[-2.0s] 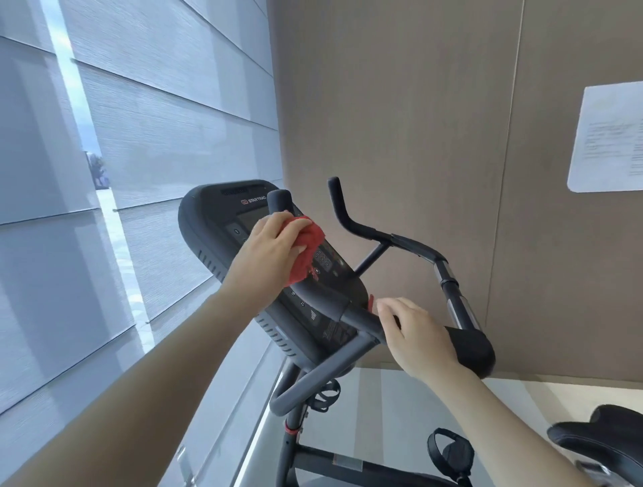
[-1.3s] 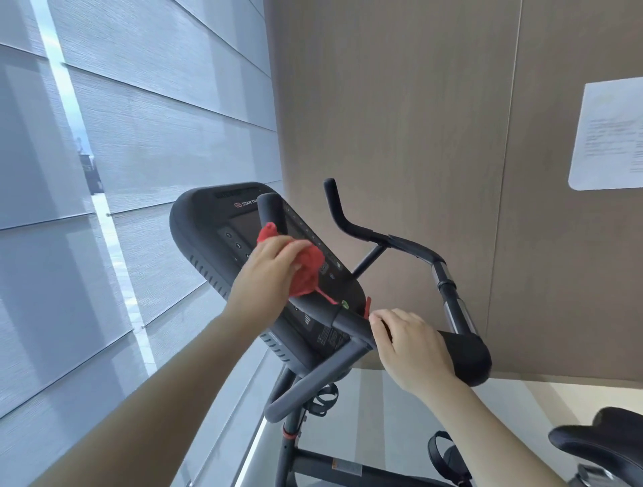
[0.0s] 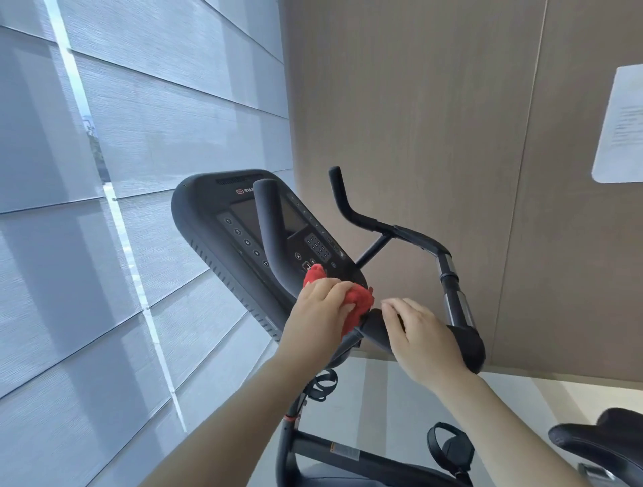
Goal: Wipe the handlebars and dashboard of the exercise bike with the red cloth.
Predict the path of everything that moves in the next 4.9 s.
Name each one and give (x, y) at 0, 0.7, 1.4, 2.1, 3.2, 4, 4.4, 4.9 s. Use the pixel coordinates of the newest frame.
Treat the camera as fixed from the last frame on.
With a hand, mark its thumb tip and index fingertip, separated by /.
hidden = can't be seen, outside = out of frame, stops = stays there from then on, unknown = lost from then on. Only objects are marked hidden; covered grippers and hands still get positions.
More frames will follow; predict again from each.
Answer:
red cloth: (350, 300) (347, 297) (249, 213) (280, 232) (288, 258) (352, 293) (374, 306) (349, 305)
left hand: (352, 300)/(357, 294) (334, 276)/(337, 270) (211, 190)/(221, 184) (264, 213)/(252, 191) (294, 261)/(277, 232) (345, 284)/(347, 257) (362, 309)/(370, 270) (304, 295)/(304, 268)
right hand: (387, 305)/(380, 309) (399, 307)/(388, 313) (330, 282)/(324, 273) (352, 286)/(341, 274) (373, 289)/(357, 288) (401, 270)/(383, 266) (423, 283)/(406, 274) (332, 293)/(349, 268)

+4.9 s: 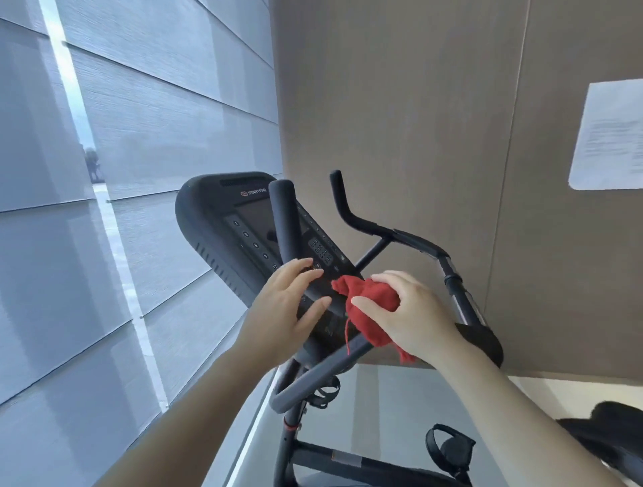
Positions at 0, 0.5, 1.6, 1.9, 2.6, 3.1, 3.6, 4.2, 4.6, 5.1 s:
red cloth: (372, 307) (339, 302) (260, 242) (254, 199) (277, 205) (285, 208) (280, 246) (287, 280) (289, 272) (264, 194)
left hand: (330, 297)/(324, 270) (275, 302)/(286, 261) (224, 225)/(232, 225) (225, 225)/(228, 230) (221, 226)/(231, 229) (225, 224)/(234, 228) (225, 226)/(236, 229) (223, 228)/(236, 230) (225, 228)/(237, 230) (226, 229)/(232, 233)
right hand: (357, 295)/(369, 271) (337, 310)/(346, 283) (267, 226)/(257, 212) (249, 198)/(257, 171) (273, 228)/(274, 199) (279, 238)/(280, 208) (281, 262)/(276, 229) (288, 286)/(290, 261) (294, 261)/(294, 238) (258, 161)/(256, 173)

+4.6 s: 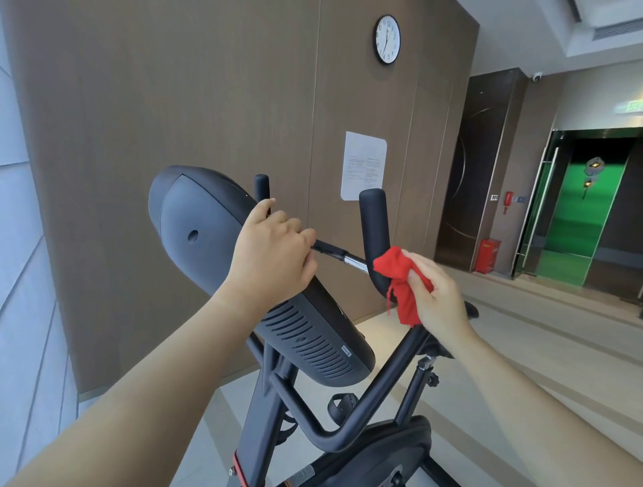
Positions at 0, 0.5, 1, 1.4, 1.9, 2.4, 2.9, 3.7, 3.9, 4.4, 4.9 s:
red cloth: (403, 280) (381, 204) (385, 201) (385, 213) (385, 218) (396, 264) (407, 288) (402, 295) (407, 299) (416, 302) (426, 302)
left hand: (308, 246)/(296, 249) (308, 248)/(296, 254) (311, 252)/(300, 252) (314, 247)/(299, 248) (319, 235)/(295, 238) (322, 233)/(293, 238) (323, 233)/(293, 239) (320, 238)/(292, 249) (315, 252)/(294, 256) (316, 259)/(294, 262) (354, 316)/(349, 298)
right hand: (407, 269)/(402, 247) (369, 167)/(358, 179) (378, 175)/(371, 176) (382, 211)/(385, 179) (387, 199)/(374, 184) (391, 259)/(388, 225) (400, 272)/(390, 254) (403, 275)/(395, 261) (408, 281)/(401, 264) (422, 283)/(413, 272) (430, 284)/(414, 275)

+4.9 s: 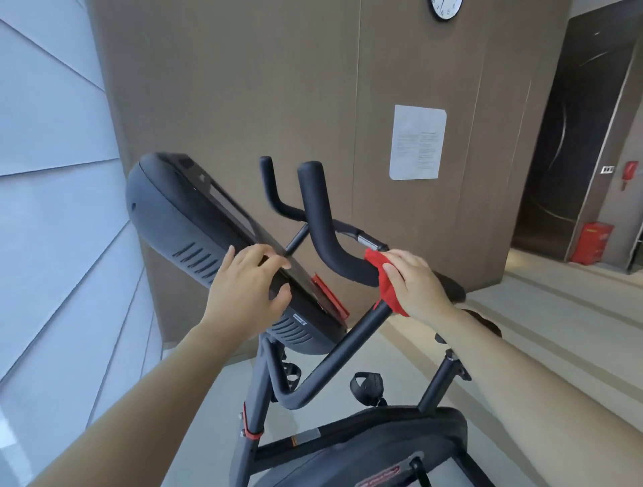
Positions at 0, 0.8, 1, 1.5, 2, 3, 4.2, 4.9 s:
red cloth: (385, 279) (417, 290) (416, 291) (404, 292) (342, 228) (396, 283) (436, 283) (432, 287)
left hand: (284, 285)/(286, 268) (432, 279)/(419, 253) (431, 281)/(415, 254) (401, 287)/(391, 278) (329, 210)/(318, 208) (398, 280)/(369, 261) (434, 253)/(397, 242) (421, 260)/(407, 264)
right hand: (388, 261)/(377, 252) (444, 266)/(432, 255) (444, 262)/(431, 251) (419, 270)/(399, 259) (415, 267)/(392, 255) (424, 262)/(401, 254) (447, 246)/(428, 236) (436, 274)/(418, 262)

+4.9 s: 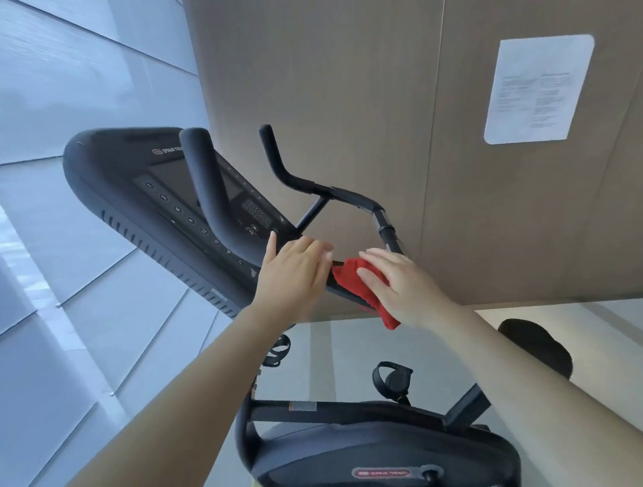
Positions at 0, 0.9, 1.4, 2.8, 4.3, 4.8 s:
red cloth: (362, 284) (394, 279) (398, 256) (386, 224) (391, 239) (381, 208)
left hand: (327, 249)/(331, 251) (374, 267)/(357, 267) (403, 255)/(381, 263) (395, 231)/(381, 235) (392, 233)/(379, 242) (374, 206)/(372, 221)
right hand: (361, 268)/(357, 251) (399, 265)/(387, 270) (403, 243)/(389, 248) (388, 213)/(381, 222) (394, 228)/(383, 238) (387, 204)/(372, 207)

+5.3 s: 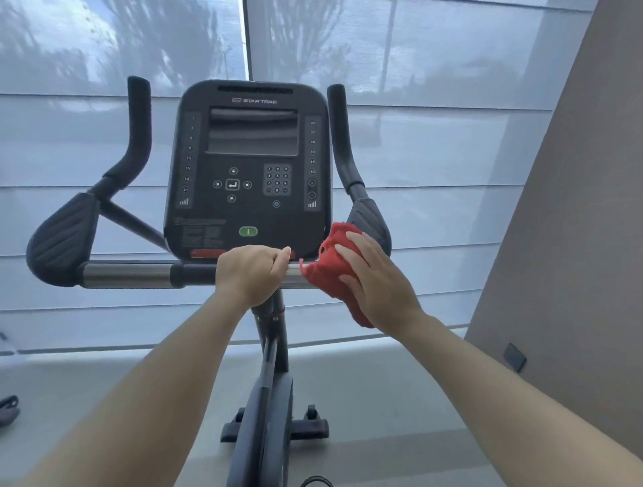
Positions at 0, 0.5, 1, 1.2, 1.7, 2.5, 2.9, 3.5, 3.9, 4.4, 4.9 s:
red cloth: (335, 269) (339, 261) (345, 251) (344, 243) (344, 243) (355, 221) (370, 210) (366, 238) (360, 224) (347, 209) (335, 228)
left hand: (283, 244)/(267, 273) (281, 240)/(272, 272) (280, 242)/(274, 270) (284, 244)/(274, 268) (303, 240)/(280, 271) (301, 239)/(286, 270) (319, 220)/(319, 249) (318, 221)/(318, 251) (313, 219)/(315, 248) (289, 213)/(294, 239) (287, 213)/(294, 238)
right hand: (342, 269)/(339, 248) (343, 244)/(338, 225) (349, 233)/(342, 216) (348, 221)/(342, 208) (344, 222)/(345, 204) (349, 220)/(344, 207) (375, 188)/(371, 179) (369, 233)/(361, 222) (360, 214)/(350, 214) (340, 209)/(346, 220) (337, 219)/(327, 223)

